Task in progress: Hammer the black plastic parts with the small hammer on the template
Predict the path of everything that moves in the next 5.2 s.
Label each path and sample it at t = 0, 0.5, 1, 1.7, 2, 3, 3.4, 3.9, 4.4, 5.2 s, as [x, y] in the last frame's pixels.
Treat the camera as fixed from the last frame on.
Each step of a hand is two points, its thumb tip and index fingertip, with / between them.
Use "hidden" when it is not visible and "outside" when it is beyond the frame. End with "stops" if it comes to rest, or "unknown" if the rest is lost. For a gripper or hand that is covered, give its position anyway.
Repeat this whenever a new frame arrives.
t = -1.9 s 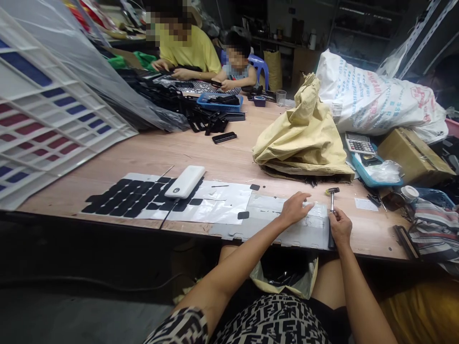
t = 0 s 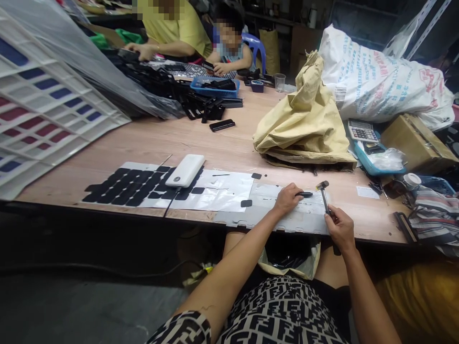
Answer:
small hammer: [327, 208] [321, 213] [328, 202] [336, 199] [336, 199] [335, 200] [336, 200] [334, 203] [322, 213] [316, 211]
black plastic part: [304, 194] [304, 194] [305, 194] [302, 225] hidden hidden hidden hidden hidden hidden
black plastic part: hidden hidden hidden hidden hidden [304, 175] [304, 195] stops
left hand: [301, 196]/[305, 193] [301, 196]/[305, 193] [301, 195]/[305, 193] [299, 228]/[303, 223] [292, 250]/[296, 240] [305, 178]/[301, 178] [302, 197]/[302, 194] stops
right hand: [328, 215]/[325, 206] [321, 218]/[318, 209] [327, 208]/[326, 201] [335, 201]/[336, 197] [335, 202]/[335, 197] [334, 203]/[333, 198] [335, 203]/[334, 198] [332, 208]/[332, 200] [321, 219]/[320, 210] [316, 216]/[314, 207]

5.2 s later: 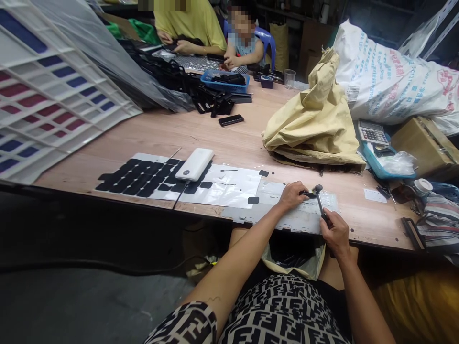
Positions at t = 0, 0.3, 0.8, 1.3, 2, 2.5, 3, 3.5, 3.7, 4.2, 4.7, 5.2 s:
small hammer: [323, 213] [340, 207] [342, 207] [340, 208] [340, 207] [332, 212] [328, 216] [323, 215] [322, 214] [342, 204] stops
black plastic part: [308, 194] [310, 195] [305, 243] hidden hidden hidden hidden hidden hidden hidden hidden hidden
black plastic part: hidden hidden hidden [321, 173] [309, 194] [310, 195] [310, 195] [307, 194] [306, 194] [311, 196] [301, 251] hidden
left hand: [307, 197]/[309, 193] [308, 196]/[309, 194] [302, 248]/[304, 241] [324, 177]/[319, 175] [308, 196]/[309, 194] [308, 197]/[309, 193] [309, 198]/[310, 194] [309, 198]/[311, 194] [309, 198]/[311, 194] [310, 197]/[311, 196] [298, 256]/[303, 249] [308, 169]/[308, 169]
right hand: [323, 218]/[321, 208] [338, 210]/[340, 204] [339, 210]/[341, 204] [339, 211]/[340, 204] [339, 211]/[340, 204] [332, 218]/[330, 209] [328, 222]/[326, 212] [323, 221]/[321, 211] [323, 220]/[320, 211] [339, 207]/[340, 202] stops

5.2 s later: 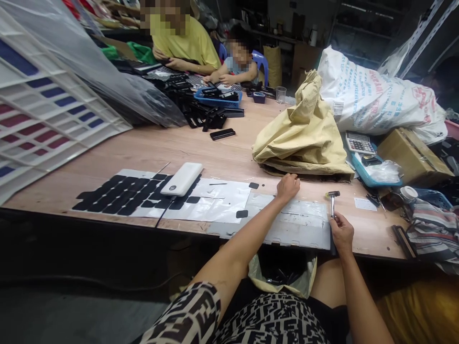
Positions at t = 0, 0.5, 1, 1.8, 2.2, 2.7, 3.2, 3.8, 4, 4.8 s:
small hammer: [333, 215] [332, 215] [333, 214] [317, 227] [316, 227] [312, 227] [329, 219] stops
black plastic part: hidden hidden [302, 206] [299, 205] [299, 206] [299, 205] [303, 207] [301, 223] [299, 253] hidden
yellow sack of parts: [303, 135] [303, 135] [303, 135] [303, 135] [303, 135] [303, 135] [303, 135] [303, 135] [303, 135] [301, 120]
left hand: [298, 180]/[298, 179] [301, 179]/[298, 179] [299, 210]/[301, 205] [300, 209]/[301, 205] [300, 209]/[302, 205] [301, 209]/[302, 205] [300, 209]/[301, 206] [298, 226]/[300, 221] [291, 255]/[294, 249] [292, 149]/[291, 136]
right hand: [331, 217]/[332, 212] [330, 217]/[331, 212] [330, 218]/[331, 212] [317, 233]/[315, 224] [317, 233]/[314, 224] [313, 233]/[310, 223] [327, 224]/[328, 216] stops

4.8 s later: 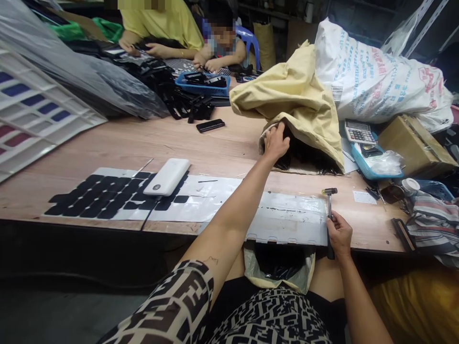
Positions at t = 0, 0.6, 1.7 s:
small hammer: [330, 215] [332, 216] [354, 208]
yellow sack of parts: [296, 108] [299, 125] [295, 115]
left hand: [287, 141]/[286, 126] [269, 166]/[260, 160] [267, 142]/[266, 139]
right hand: [328, 219]/[329, 211] [330, 217]/[331, 212] [352, 199]/[357, 196]

